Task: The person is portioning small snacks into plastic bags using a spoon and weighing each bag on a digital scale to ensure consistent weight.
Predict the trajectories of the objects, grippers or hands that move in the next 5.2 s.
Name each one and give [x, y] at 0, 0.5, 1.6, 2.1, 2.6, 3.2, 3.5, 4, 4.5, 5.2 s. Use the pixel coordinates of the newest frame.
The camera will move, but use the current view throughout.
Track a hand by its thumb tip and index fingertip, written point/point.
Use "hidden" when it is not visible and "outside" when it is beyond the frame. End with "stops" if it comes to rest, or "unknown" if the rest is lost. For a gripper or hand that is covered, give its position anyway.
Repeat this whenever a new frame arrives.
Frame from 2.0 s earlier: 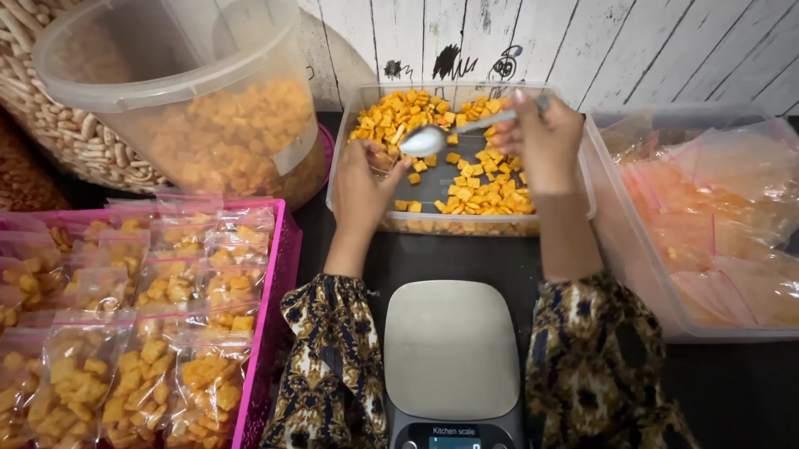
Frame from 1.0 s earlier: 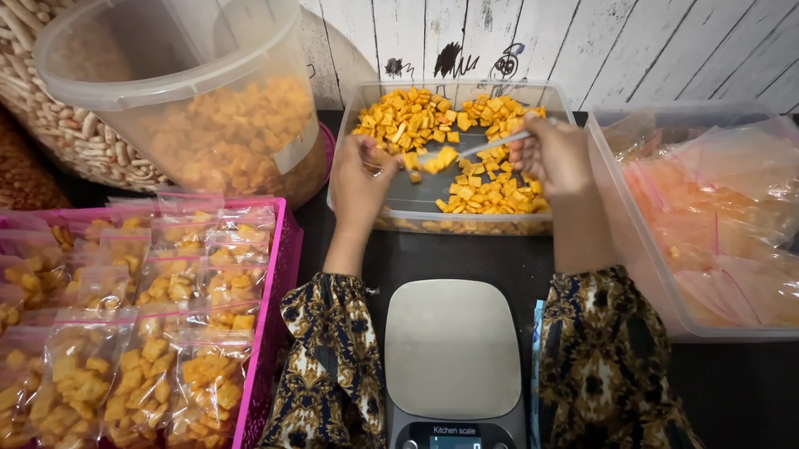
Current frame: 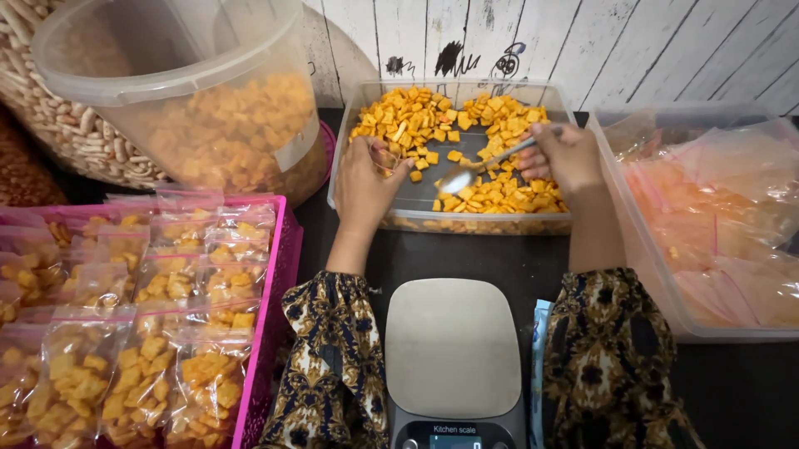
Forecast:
metal spoon: [493, 160] [493, 163] [453, 126] [499, 167] [484, 189] stops
small clear zip bag for snacks: [386, 163] [387, 163] [393, 162] [376, 150] [416, 164] [460, 181] [465, 186] [470, 251] [457, 303] [447, 314]
left hand: [414, 166]/[380, 150] [414, 167]/[381, 149] [425, 170]/[382, 148] [407, 145]/[367, 132] [399, 142]/[393, 123] [452, 148]/[452, 145] [456, 153]/[451, 147] [443, 213]/[441, 211] [432, 276]/[431, 275] [368, 259]/[363, 259]
right hand: [541, 125]/[535, 136] [540, 127]/[530, 147] [521, 96]/[503, 114] [549, 125]/[543, 145] [479, 149]/[491, 135] [462, 137]/[462, 137] [474, 142]/[472, 141] [490, 205]/[488, 212] [468, 264]/[473, 270] [527, 261]/[514, 263]

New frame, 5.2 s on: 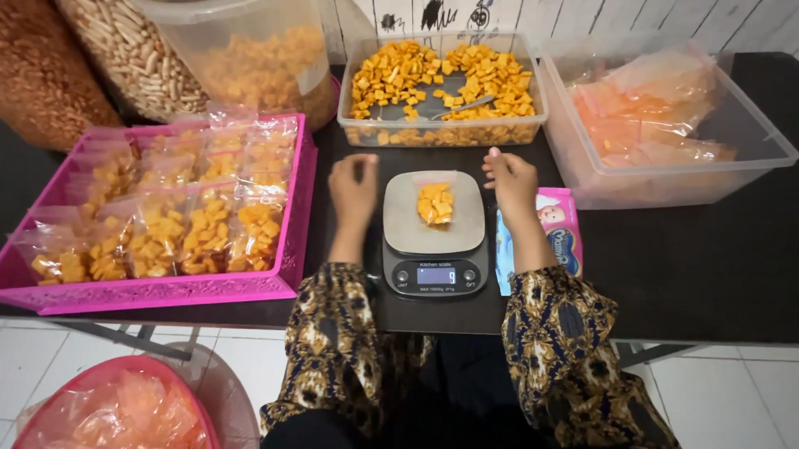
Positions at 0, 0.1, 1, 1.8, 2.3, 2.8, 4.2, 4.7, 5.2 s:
small clear zip bag for snacks: [434, 202] [434, 202] [434, 191] [445, 144] [437, 129] [231, 147] [180, 142] [152, 136] [151, 149]
left hand: [372, 158]/[369, 159] [355, 160]/[354, 160] [407, 154]/[396, 142] [437, 118]/[433, 112] [416, 99]/[411, 95] [194, 121]/[199, 124] [161, 132]/[137, 119] [143, 118]/[122, 105] [175, 81]/[166, 71]
right hand: [494, 151]/[486, 158] [489, 153]/[483, 162] [450, 157]/[452, 159] [463, 106]/[462, 108] [458, 95]/[456, 94] [262, 131]/[261, 132] [192, 128]/[191, 127] [202, 121]/[192, 115] [243, 108]/[238, 95]

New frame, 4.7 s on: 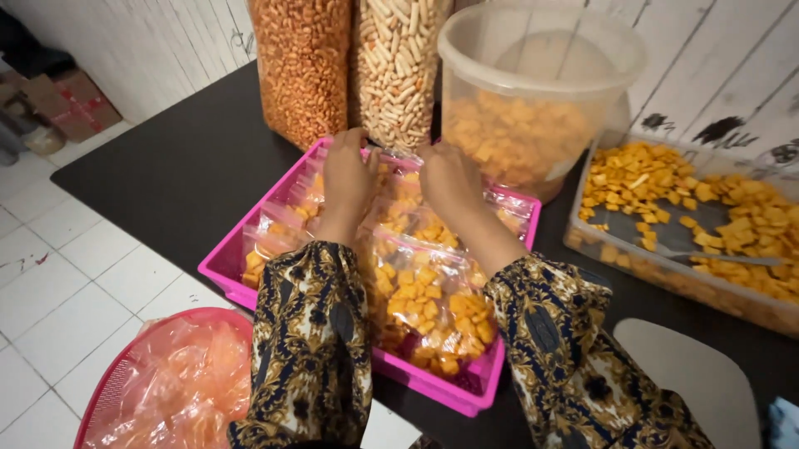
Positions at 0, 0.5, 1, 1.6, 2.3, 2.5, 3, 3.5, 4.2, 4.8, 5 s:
small clear zip bag for snacks: hidden hidden hidden hidden outside outside outside outside [730, 262] [750, 258] [744, 251]
left hand: [377, 152]/[366, 135] [444, 144]/[440, 131] [743, 206]/[761, 191] outside outside outside outside outside [756, 273]/[745, 263] [763, 282]/[779, 240] [772, 302]/[757, 202]
right hand: [426, 172]/[418, 161] [493, 190]/[491, 173] [767, 251]/[760, 234] outside outside outside outside outside [713, 286]/[734, 250] [761, 255]/[753, 243] [785, 261]/[777, 240]

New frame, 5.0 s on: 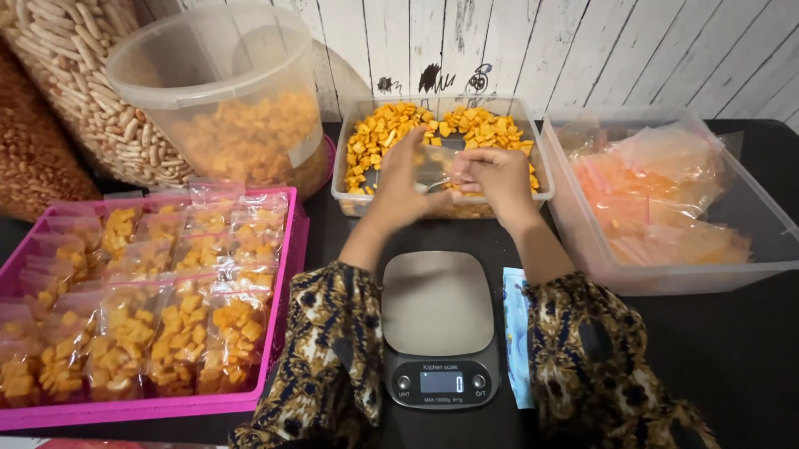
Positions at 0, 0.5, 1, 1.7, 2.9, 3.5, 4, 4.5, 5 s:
metal spoon: [457, 178] [457, 178] [457, 178] [457, 178] [440, 127] [453, 147] [444, 113] [445, 107] [458, 169]
small clear zip bag for snacks: [437, 170] [443, 166] [445, 168] [446, 158] [371, 145] [377, 146] [388, 152] [378, 149] [377, 149]
left hand: [459, 201]/[424, 130] [396, 152]/[389, 144] [412, 185]/[418, 141] [442, 168]/[429, 133] [395, 139]/[355, 121] [401, 151]/[370, 124] [409, 163]/[380, 129] [400, 154]/[375, 130] [398, 149]/[372, 128]
right hand: [464, 167]/[458, 152] [483, 167]/[478, 154] [481, 168]/[475, 157] [462, 159]/[462, 147] [464, 128]/[462, 132] [490, 127]/[492, 132] [489, 85]/[489, 97] [505, 90]/[490, 97] [482, 142]/[475, 156]

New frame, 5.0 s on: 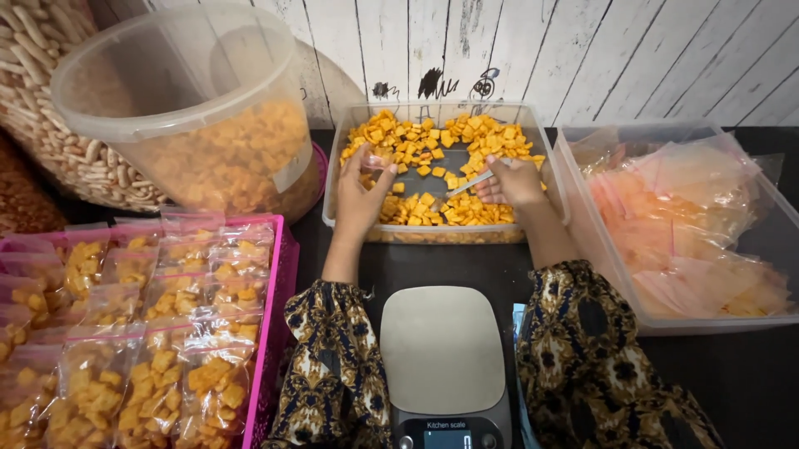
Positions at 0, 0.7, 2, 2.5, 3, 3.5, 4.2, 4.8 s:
metal spoon: [464, 187] [466, 148] [465, 147] [464, 152] [466, 171] [461, 195] [457, 206] [454, 217]
small clear zip bag for snacks: [376, 168] [386, 176] [394, 174] [394, 176] [388, 170] [408, 174] [436, 236] [459, 277]
left hand: [399, 170]/[369, 144] [407, 188]/[378, 150] [412, 190]/[380, 151] [413, 193]/[381, 153] [411, 175]/[380, 146] [440, 180]/[411, 144] [447, 198]/[427, 188] [443, 240]/[440, 236]
right hand: [490, 156]/[482, 171] [523, 120]/[504, 135] [513, 124]/[495, 138] [516, 127]/[499, 140] [515, 148]/[502, 160] [475, 190]/[483, 178] [439, 229]/[434, 201] [466, 245]/[448, 237]

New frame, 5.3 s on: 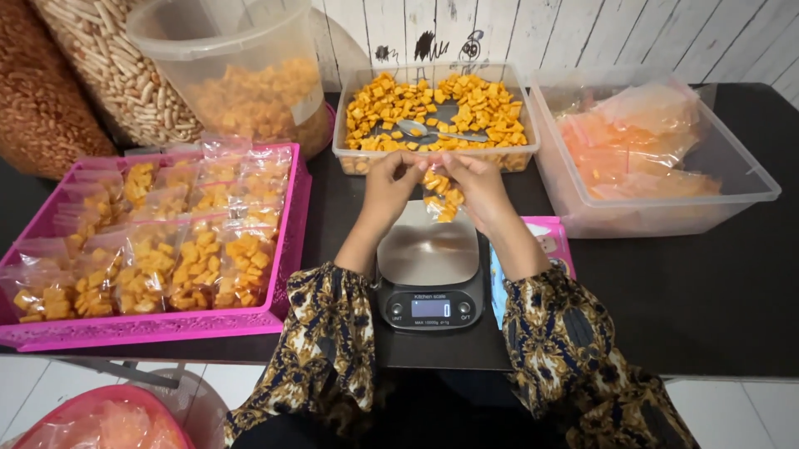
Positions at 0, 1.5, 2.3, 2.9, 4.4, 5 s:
small clear zip bag for snacks: [441, 192] [437, 219] [437, 219] [434, 208] [451, 168] [438, 173]
left hand: [427, 161]/[426, 159] [339, 177]/[337, 179] [338, 177]/[339, 179] [378, 167]/[376, 166] [448, 147]/[444, 141] [441, 147]/[440, 140]
right hand: [446, 153]/[435, 154] [483, 185]/[482, 184] [486, 183]/[483, 184] [444, 183]/[446, 186] [467, 141]/[466, 144] [446, 145]/[445, 142]

